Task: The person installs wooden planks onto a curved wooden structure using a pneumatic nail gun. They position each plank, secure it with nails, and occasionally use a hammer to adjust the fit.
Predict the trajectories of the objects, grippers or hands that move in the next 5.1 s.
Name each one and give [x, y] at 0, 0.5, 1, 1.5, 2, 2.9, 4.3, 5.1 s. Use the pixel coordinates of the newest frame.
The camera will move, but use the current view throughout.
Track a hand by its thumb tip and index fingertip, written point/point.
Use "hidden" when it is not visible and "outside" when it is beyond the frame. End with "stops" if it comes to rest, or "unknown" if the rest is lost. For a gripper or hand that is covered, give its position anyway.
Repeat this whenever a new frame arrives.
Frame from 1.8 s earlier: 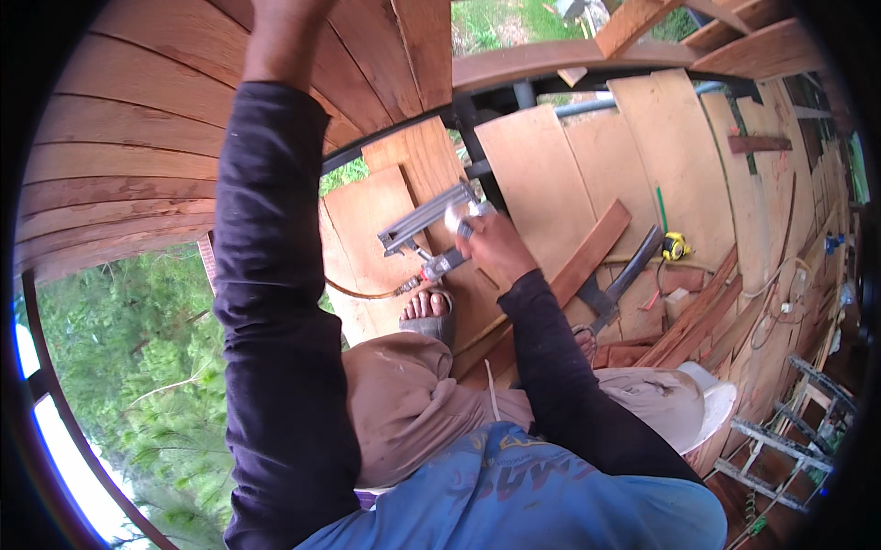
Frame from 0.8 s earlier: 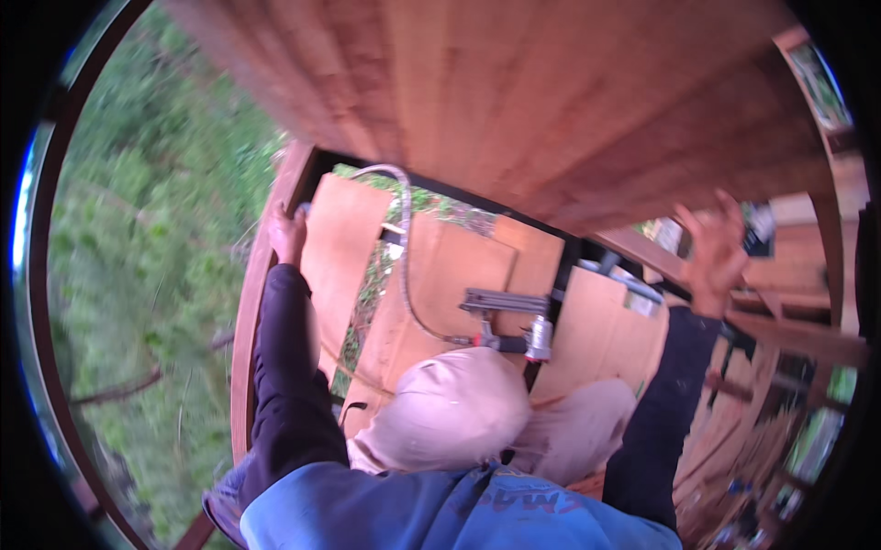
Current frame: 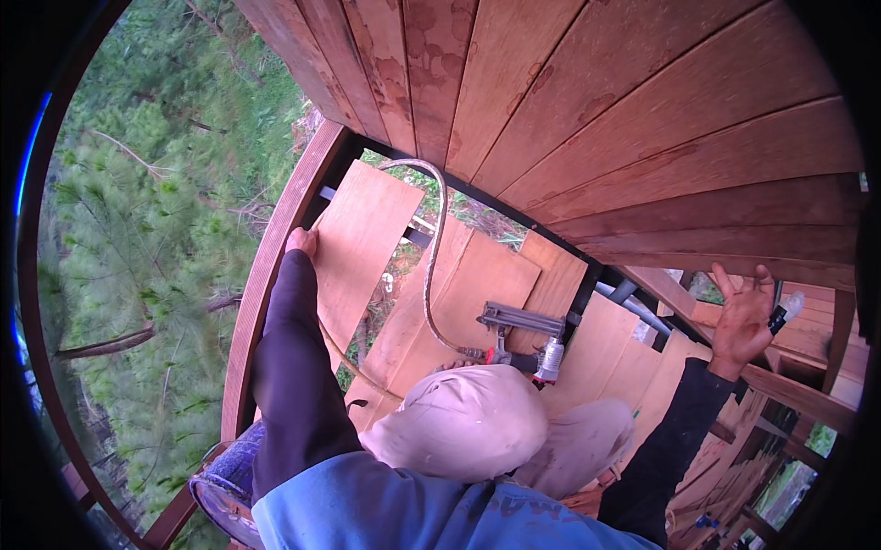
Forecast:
silver pneumatic nail gun: [524, 340] [524, 340] [524, 340] [524, 340] [524, 340] [524, 335] [582, 356] [567, 355]
reddish-brown wooden plank: [730, 265] [733, 266] [738, 263] [739, 271] [750, 271] [701, 223] [734, 220] [733, 223]
tan air hose: [439, 186] [440, 179] [438, 184] [424, 163] [387, 196] [645, 440] stops
left hand: [315, 226]/[304, 236] [318, 223]/[304, 234] [320, 205]/[308, 215] [310, 195]/[304, 205] [336, 232]/[338, 213] [680, 253]/[689, 258] [714, 257]/[728, 242] [715, 258]/[729, 245]
right hand: [788, 311]/[767, 268] [784, 317]/[769, 274] [788, 331]/[766, 278] [779, 338]/[768, 283] [760, 296]/[758, 265] [571, 372]/[565, 365] [602, 364]/[588, 363] [590, 361]/[576, 360]

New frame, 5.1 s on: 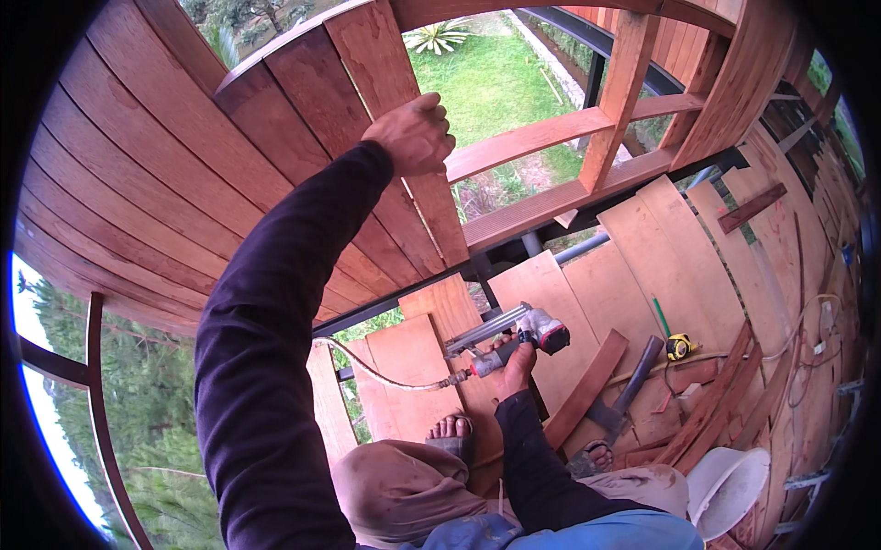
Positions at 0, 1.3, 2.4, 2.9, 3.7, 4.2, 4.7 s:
reddish-brown wooden plank: [405, 135] [404, 133] [422, 175] [421, 162] [407, 143] stops
left hand: [439, 162]/[429, 143] [439, 159]/[428, 139] [427, 160]/[426, 138] [420, 154]/[418, 131] [429, 159]/[423, 140] stops
right hand: [526, 325]/[516, 336] [523, 322]/[513, 336] [534, 332]/[523, 343] [522, 350]/[520, 349] stops

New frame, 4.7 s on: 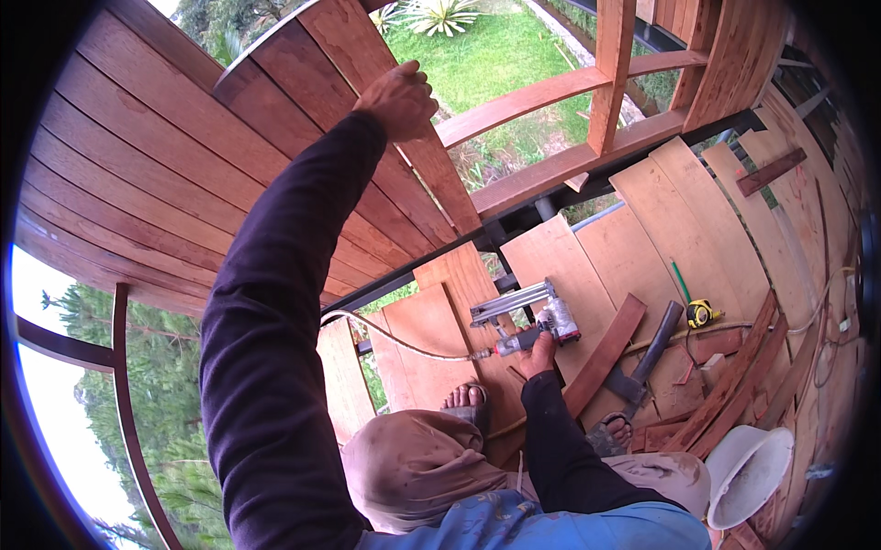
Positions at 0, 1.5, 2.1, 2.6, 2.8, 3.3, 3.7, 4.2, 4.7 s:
reddish-brown wooden plank: [398, 114] [429, 165] [422, 147] [418, 143] [417, 146] [418, 146] [417, 144] [412, 144] [398, 118]
left hand: [421, 131]/[416, 111] [421, 129]/[408, 114] [416, 125]/[410, 112] [418, 128]/[410, 113] [420, 129]/[412, 113] [424, 124]/[414, 115] [420, 127]/[410, 116] [419, 128]/[410, 111] [416, 113]/[404, 88]
right hand: [541, 322]/[537, 322] [539, 318]/[536, 320] [535, 320]/[536, 317] [539, 318]/[538, 318] [538, 318]/[537, 319] [538, 323]/[535, 320] [539, 323]/[537, 317] [537, 324]/[536, 318] [553, 299]/[545, 306]

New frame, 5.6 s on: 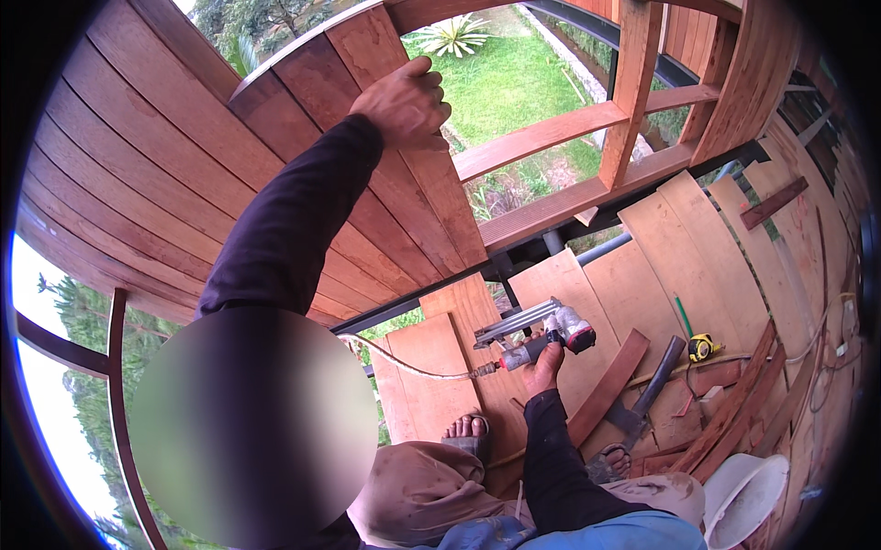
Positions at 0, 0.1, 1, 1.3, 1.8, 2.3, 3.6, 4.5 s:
silver pneumatic nail gun: [537, 333] [537, 333] [534, 335] [534, 337] [532, 337] [531, 342] [562, 235] [481, 52]
reddish-brown wooden plank: [420, 146] [420, 147] [425, 150] [426, 151] [421, 155] [424, 151] [426, 154] [416, 119]
left hand: [430, 118]/[425, 112] [431, 118]/[425, 111] [431, 116]/[426, 109] [436, 125]/[427, 108] [438, 134]/[428, 107] [442, 137]/[428, 111] [450, 118]/[430, 110] [442, 110]/[433, 112]
right hand: [556, 324]/[545, 332] [556, 324]/[545, 332] [554, 327]/[544, 335] [554, 327]/[545, 335] [553, 327]/[544, 331] [553, 330]/[541, 334] [586, 233]/[558, 226] [479, 120]/[469, 73]

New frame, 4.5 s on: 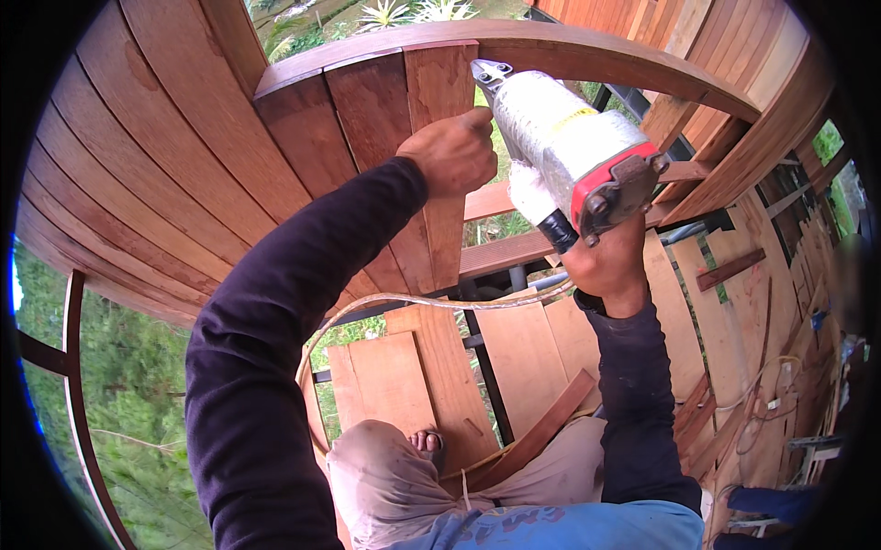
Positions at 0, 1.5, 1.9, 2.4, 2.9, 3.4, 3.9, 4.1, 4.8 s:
silver pneumatic nail gun: [567, 151] [581, 169] [580, 156] [581, 159] [596, 190] [493, 364] [473, 347] [464, 344] [459, 346]
reddish-brown wooden plank: [443, 158] [444, 186] [444, 185] [446, 186] [448, 195] [452, 246] [450, 267] [450, 272] [450, 284]
left hand: [473, 157]/[462, 156] [482, 155]/[467, 158] [479, 158]/[468, 156] [475, 162]/[470, 145] [480, 169]/[465, 160] [454, 209]/[449, 207] [446, 217]/[453, 199] [449, 208]/[453, 196] [448, 221]/[457, 202]
right hand: [541, 218]/[551, 170] [558, 232]/[557, 204] [553, 226]/[551, 201] [551, 224]/[547, 203] [583, 218]/[574, 190] [509, 357]/[490, 352] [492, 338]/[472, 335] [486, 335]/[466, 330] [479, 335]/[459, 332]

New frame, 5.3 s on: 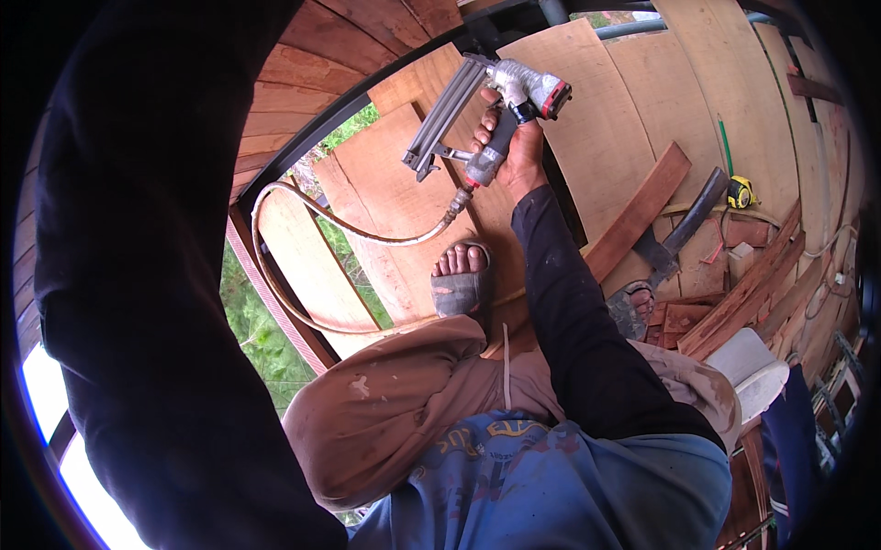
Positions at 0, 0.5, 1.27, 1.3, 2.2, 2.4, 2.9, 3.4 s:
silver pneumatic nail gun: [489, 114] [484, 107] [488, 111] [487, 113] [480, 85] stops
reddish-brown wooden plank: [438, 15] outside outside outside outside outside stops
right hand: [517, 94]/[484, 93] [516, 91]/[484, 90] [526, 101]/[496, 101] [522, 102]/[495, 99] [521, 69]/[484, 70] stops

